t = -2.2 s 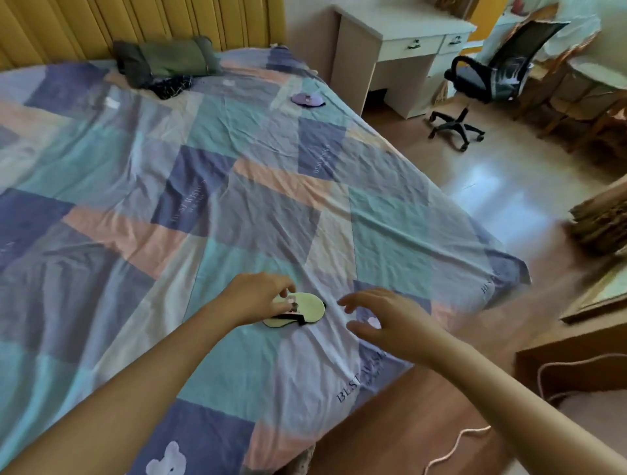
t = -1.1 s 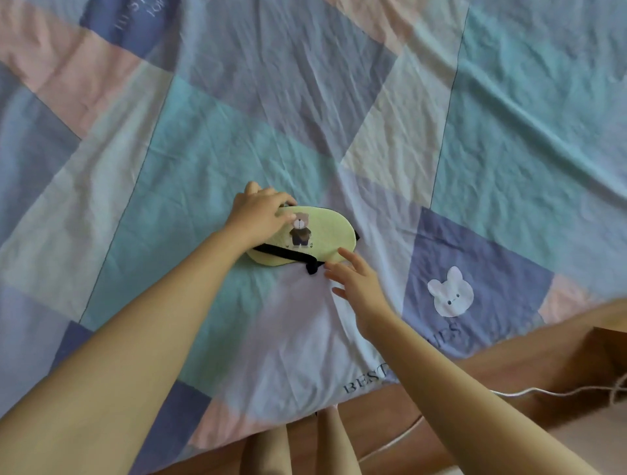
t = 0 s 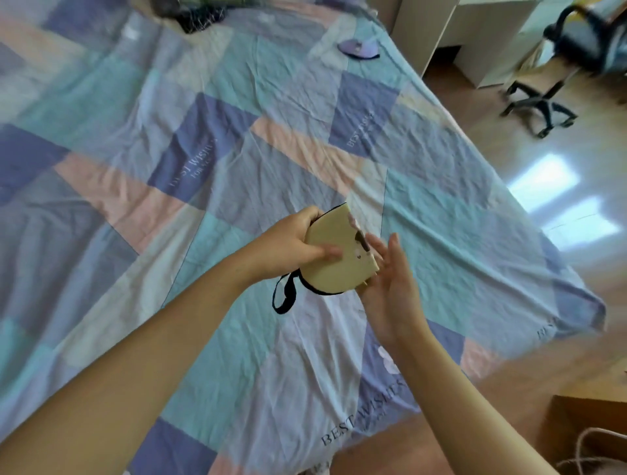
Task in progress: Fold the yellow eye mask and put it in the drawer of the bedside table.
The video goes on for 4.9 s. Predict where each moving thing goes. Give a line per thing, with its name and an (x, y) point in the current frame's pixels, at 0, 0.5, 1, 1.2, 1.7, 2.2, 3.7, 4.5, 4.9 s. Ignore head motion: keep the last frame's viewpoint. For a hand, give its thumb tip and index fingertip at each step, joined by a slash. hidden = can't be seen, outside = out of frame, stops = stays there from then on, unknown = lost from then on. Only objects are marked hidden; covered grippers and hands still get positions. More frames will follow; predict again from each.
yellow eye mask: (338, 252) (375, 118) outside hidden hidden hidden hidden hidden hidden
left hand: (345, 251)/(334, 233) (388, 105)/(351, 69) outside unknown
right hand: (385, 236)/(355, 238) (327, 223)/(301, 246) unknown

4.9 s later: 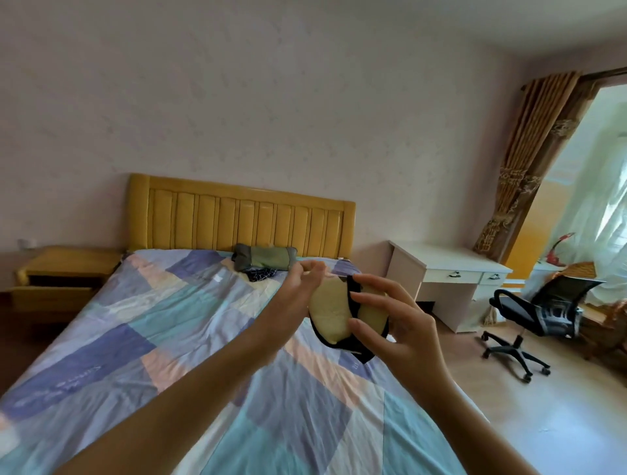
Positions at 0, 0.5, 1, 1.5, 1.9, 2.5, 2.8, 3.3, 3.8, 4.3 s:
yellow eye mask: (347, 311) (353, 339) (41, 441) hidden hidden hidden hidden hidden outside outside
left hand: (321, 259)/(329, 266) (282, 326)/(262, 283) outside unknown
right hand: (352, 319)/(350, 292) (365, 349)/(353, 313) (58, 458)/(46, 392) unknown

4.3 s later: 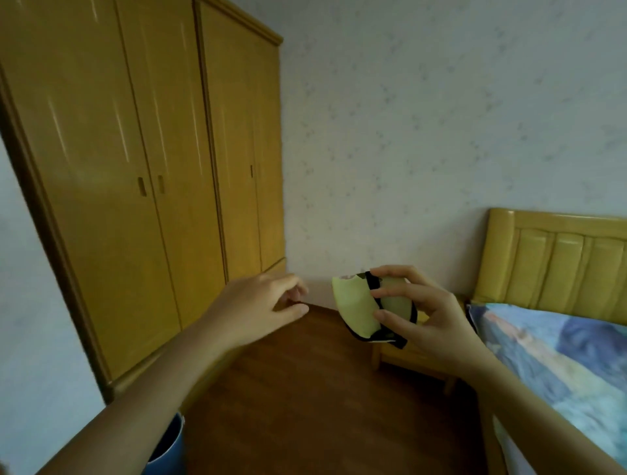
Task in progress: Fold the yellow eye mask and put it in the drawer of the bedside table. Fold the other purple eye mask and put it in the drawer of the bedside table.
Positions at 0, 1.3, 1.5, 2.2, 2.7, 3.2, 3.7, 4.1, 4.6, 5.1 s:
yellow eye mask: (372, 307) (423, 255) (417, 269) (413, 313) (405, 333) (400, 341) (397, 343) (402, 330) (401, 325) (401, 325)
left hand: (313, 303)/(314, 290) (406, 261)/(406, 260) (404, 271)/(404, 271) (409, 311)/(408, 315) (403, 329)/(402, 327) (394, 337)/(402, 333) (394, 338)/(395, 336) (404, 327)/(404, 328) (412, 282)/(412, 282) (429, 219)/(428, 219)
right hand: (377, 308)/(369, 293) (425, 260)/(423, 256) (419, 273)/(417, 269) (416, 311)/(416, 309) (409, 336)/(410, 336) (410, 346)/(407, 342) (417, 350)/(415, 344) (410, 333)/(410, 331) (418, 285)/(415, 281) (437, 222)/(435, 218)

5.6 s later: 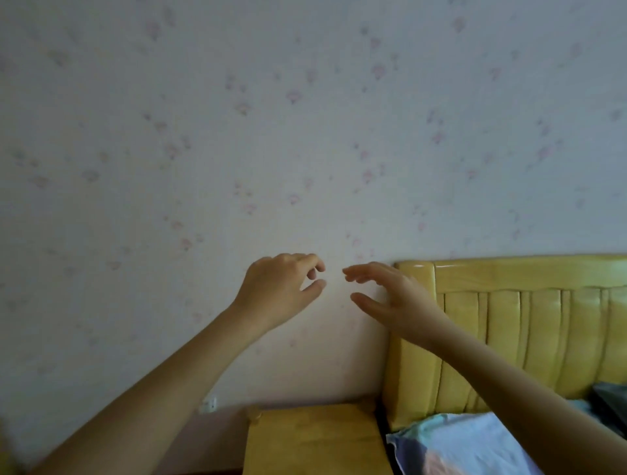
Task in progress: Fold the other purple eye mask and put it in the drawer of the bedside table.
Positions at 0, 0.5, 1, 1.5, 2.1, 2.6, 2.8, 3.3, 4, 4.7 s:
left hand: (325, 277)/(323, 267) (359, 288)/(362, 276) outside unknown
right hand: (353, 293)/(344, 270) (413, 325)/(412, 290) unknown

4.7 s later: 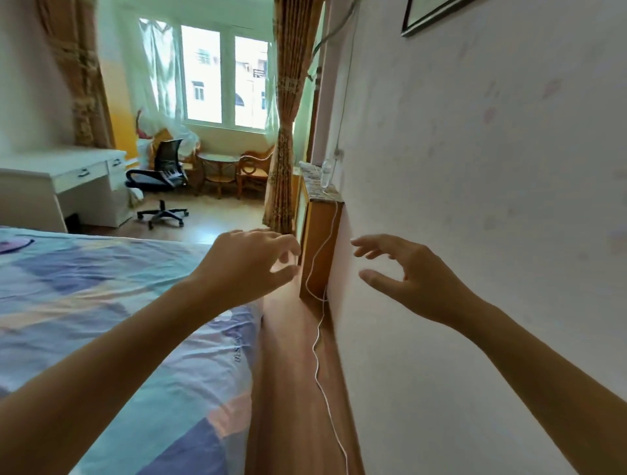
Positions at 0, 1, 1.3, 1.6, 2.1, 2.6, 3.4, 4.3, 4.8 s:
left hand: (305, 263)/(305, 246) (283, 175)/(282, 170) (282, 166)/(283, 163) (280, 160)/(280, 156) (269, 146)/(268, 143) (265, 140)/(264, 139) (246, 135)/(244, 134) (174, 134)/(171, 134) (123, 144)/(116, 148)
right hand: (357, 274)/(348, 242) (305, 179)/(300, 167) (305, 173)/(300, 163) (299, 160)/(294, 152) (283, 148)/(279, 141) (277, 138)/(275, 134) (260, 131)/(256, 127) (185, 126)/(178, 123) (126, 136)/(118, 133)

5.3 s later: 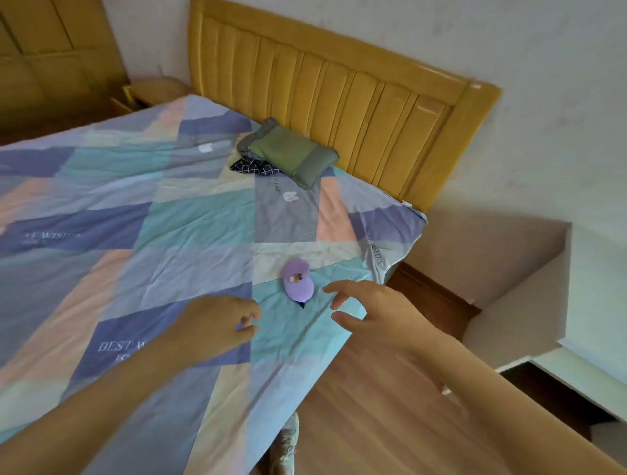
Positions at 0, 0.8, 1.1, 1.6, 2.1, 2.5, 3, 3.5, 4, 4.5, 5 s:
purple eye mask: (297, 280) (297, 280) (300, 277) (302, 243) (300, 143) (289, 45) (274, 4) outside outside outside outside
left hand: (249, 325)/(263, 311) (285, 273)/(276, 271) (291, 277)/(281, 273) (293, 228)/(291, 232) (305, 144)/(302, 134) (294, 45)/(287, 28) (281, 8)/outside outside outside outside (290, 11)/outside
right hand: (333, 312)/(322, 289) (309, 277)/(309, 265) (305, 277)/(308, 266) (306, 234)/(309, 236) (308, 124)/(308, 131) (306, 92)/(297, 98) (303, 58)/(307, 84) outside/(367, 9) (304, 75)/(313, 95) (337, 30)/outside (314, 21)/outside

